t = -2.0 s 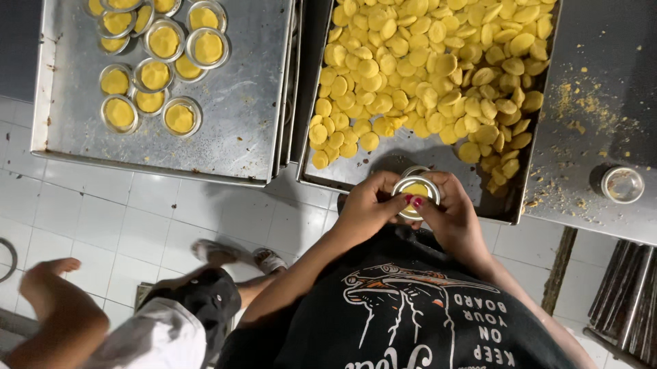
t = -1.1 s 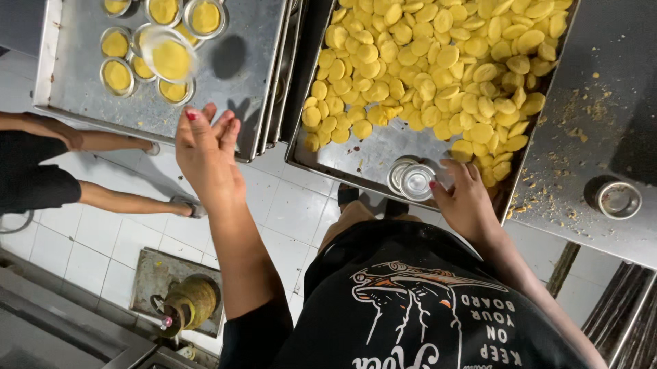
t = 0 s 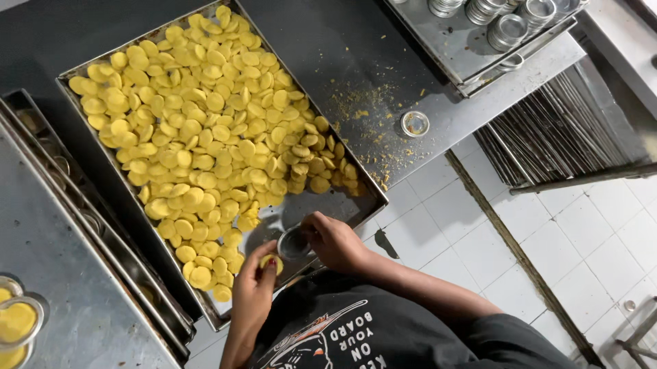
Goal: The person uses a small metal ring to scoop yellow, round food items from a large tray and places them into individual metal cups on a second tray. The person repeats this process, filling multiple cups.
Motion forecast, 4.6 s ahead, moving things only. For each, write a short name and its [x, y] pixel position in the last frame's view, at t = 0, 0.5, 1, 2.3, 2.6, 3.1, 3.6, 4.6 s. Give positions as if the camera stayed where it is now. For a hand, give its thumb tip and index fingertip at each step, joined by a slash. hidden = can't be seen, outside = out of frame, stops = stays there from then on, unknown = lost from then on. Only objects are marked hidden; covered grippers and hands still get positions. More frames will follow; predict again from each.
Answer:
small metal cup: [294, 244] [285, 251] [303, 241] [307, 241] [304, 245] [163, 302] outside outside
small metal cup: hidden hidden hidden hidden hidden [316, 223] [321, 234] [291, 257]
yellow dough disc: [271, 264] hidden hidden [307, 241] [304, 246] [163, 302] outside outside
left hand: [274, 264]/[276, 242] [293, 255]/[285, 239] [304, 247]/[296, 225] [309, 247]/[293, 241] [301, 254]/[290, 248] [143, 326]/[146, 319] [225, 273]/[211, 259] [291, 260]/[277, 257]
right hand: [307, 233]/[306, 228] [289, 277]/[281, 232] [307, 265]/[296, 221] [316, 226]/[309, 221] [308, 240]/[302, 227] [309, 214]/[297, 202] [334, 215]/[337, 215] [303, 240]/[291, 241]

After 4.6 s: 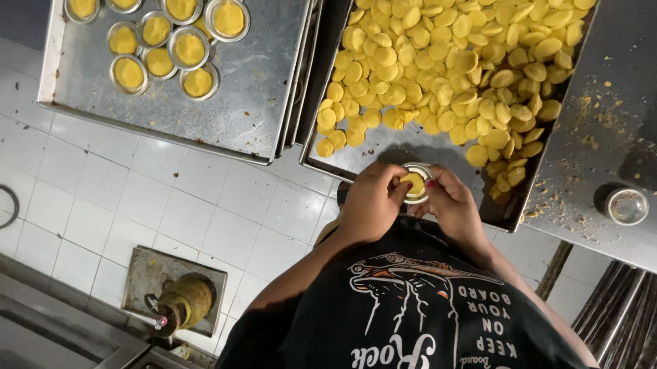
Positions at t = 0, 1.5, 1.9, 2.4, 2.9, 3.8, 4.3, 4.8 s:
small metal cup: [415, 182] [98, 22] stops
small metal cup: hidden [417, 177] [419, 177] [428, 184] [424, 190] [168, 70] [108, 63] [108, 63]
yellow dough disc: [413, 183] [98, 22] stops
yellow dough disc: hidden hidden [347, 146] [372, 166] [423, 190] [168, 70] [108, 63] [108, 63]
yellow dough disc: hidden hidden hidden hidden hidden hidden [356, 133] [359, 154]
left hand: [408, 184]/[403, 171] [341, 155]/[344, 132] [344, 155]/[340, 136] [379, 171]/[368, 159] [418, 198]/[408, 162] [248, 118]/[228, 110] [355, 144]/[344, 125] [362, 164]/[358, 146]
right hand: [430, 182]/[418, 172] [399, 196]/[423, 163] [401, 187]/[430, 159] [432, 175]/[442, 164] [432, 190]/[437, 171] [428, 187]/[438, 156] [407, 188]/[422, 157] [418, 176]/[416, 162]

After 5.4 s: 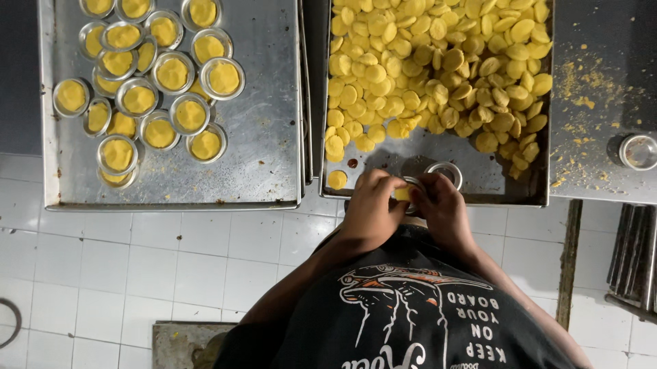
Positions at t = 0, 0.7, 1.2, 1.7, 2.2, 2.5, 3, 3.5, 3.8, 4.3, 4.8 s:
small metal cup: [413, 194] [416, 189] [180, 80] stops
small metal cup: hidden hidden [432, 180] [434, 177] [434, 178] [434, 180] [395, 191] [146, 113] stops
small metal cup: hidden hidden hidden hidden hidden hidden hidden [433, 180] [463, 173] [440, 171] [455, 178]
yellow dough disc: [402, 193] [416, 187] [180, 80] stops
yellow dough disc: [337, 179] [337, 179] [339, 170] [341, 163] [436, 180] [437, 179] [396, 191] [146, 113] stops
yellow dough disc: hidden hidden hidden hidden hidden hidden hidden hidden hidden [437, 171] [452, 179]
left hand: [405, 203]/[401, 184] [408, 185]/[405, 189] [362, 164]/[358, 152] [348, 173]/[338, 167] [438, 187]/[424, 174] [431, 187]/[422, 174] [393, 186]/[383, 182] [374, 162]/[374, 141] [361, 149]/[362, 142] [436, 182]/[442, 164] [457, 187]/[433, 168]
right hand: [411, 190]/[416, 181] [431, 183]/[424, 176] [431, 196]/[427, 167] [446, 179]/[432, 172] [446, 171]/[438, 177] [433, 183]/[430, 179] [399, 208]/[411, 169] [422, 193]/[435, 159] [466, 168]/[479, 166] [454, 157]/[441, 157] [467, 180]/[459, 169]

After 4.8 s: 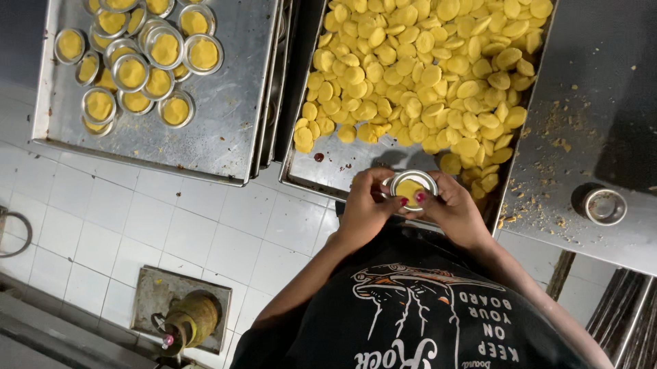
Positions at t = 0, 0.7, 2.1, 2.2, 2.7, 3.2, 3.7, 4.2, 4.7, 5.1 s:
small metal cup: [413, 191] [375, 177] [64, 123] stops
small metal cup: hidden [397, 188] [377, 194] [374, 194] [396, 198] [418, 211] [274, 123] [193, 87] stops
yellow dough disc: [410, 192] [376, 178] [64, 123] stops
yellow dough disc: hidden hidden [377, 191] [377, 192] [395, 198] [416, 209] [274, 123] [193, 87] stops
yellow dough disc: hidden hidden [367, 192] [365, 192] [374, 189] [389, 216] [287, 167] [369, 185] [362, 179] [373, 182]
left hand: [404, 200]/[388, 176] [374, 190]/[362, 180] [366, 197]/[369, 175] [363, 195]/[370, 172] [377, 199]/[377, 179] [425, 220]/[417, 214] [275, 138]/[284, 148] [373, 192]/[364, 166] [359, 182]/[361, 164] [365, 186]/[371, 168]
right hand: [414, 194]/[413, 183] [430, 167]/[409, 172] [385, 188]/[383, 182] [387, 184]/[383, 175] [398, 198]/[395, 187] [419, 209]/[417, 200] [416, 196]/[420, 174] [400, 190]/[407, 179] [379, 197]/[403, 165] [379, 195]/[402, 170]

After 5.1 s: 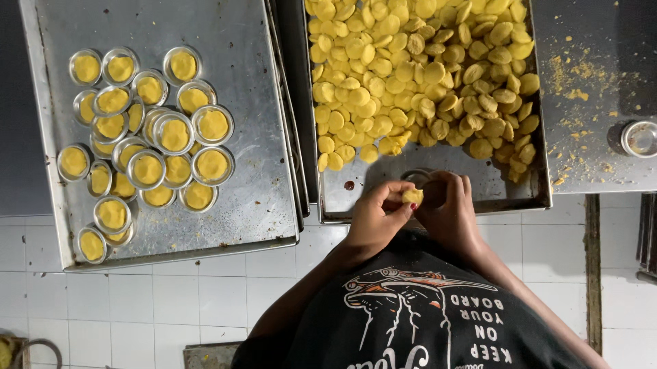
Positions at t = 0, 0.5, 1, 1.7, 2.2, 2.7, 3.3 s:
small metal cup: [429, 191] [421, 198] [436, 197] [439, 204] [163, 165] [140, 166] [140, 166]
small metal cup: hidden [394, 186] [394, 186] [394, 186] [390, 192] [418, 180] [409, 184]
yellow dough disc: [412, 196] [417, 196] [433, 193] [437, 203] [161, 165] [140, 166] [140, 166]
yellow dough disc: hidden hidden hidden [335, 163] [335, 163] [332, 162] [381, 185]
left hand: [414, 205]/[413, 185] [416, 200]/[419, 184] [442, 201]/[425, 179] [435, 201]/[436, 204] [239, 202]/[212, 198] [340, 184]/[317, 158] [375, 186]/[370, 180]
right hand: [423, 207]/[438, 175] [427, 190]/[418, 177] [439, 196]/[434, 178] [450, 213]/[442, 191] [394, 208]/[382, 172] [422, 182]/[423, 178] [415, 179]/[409, 172]

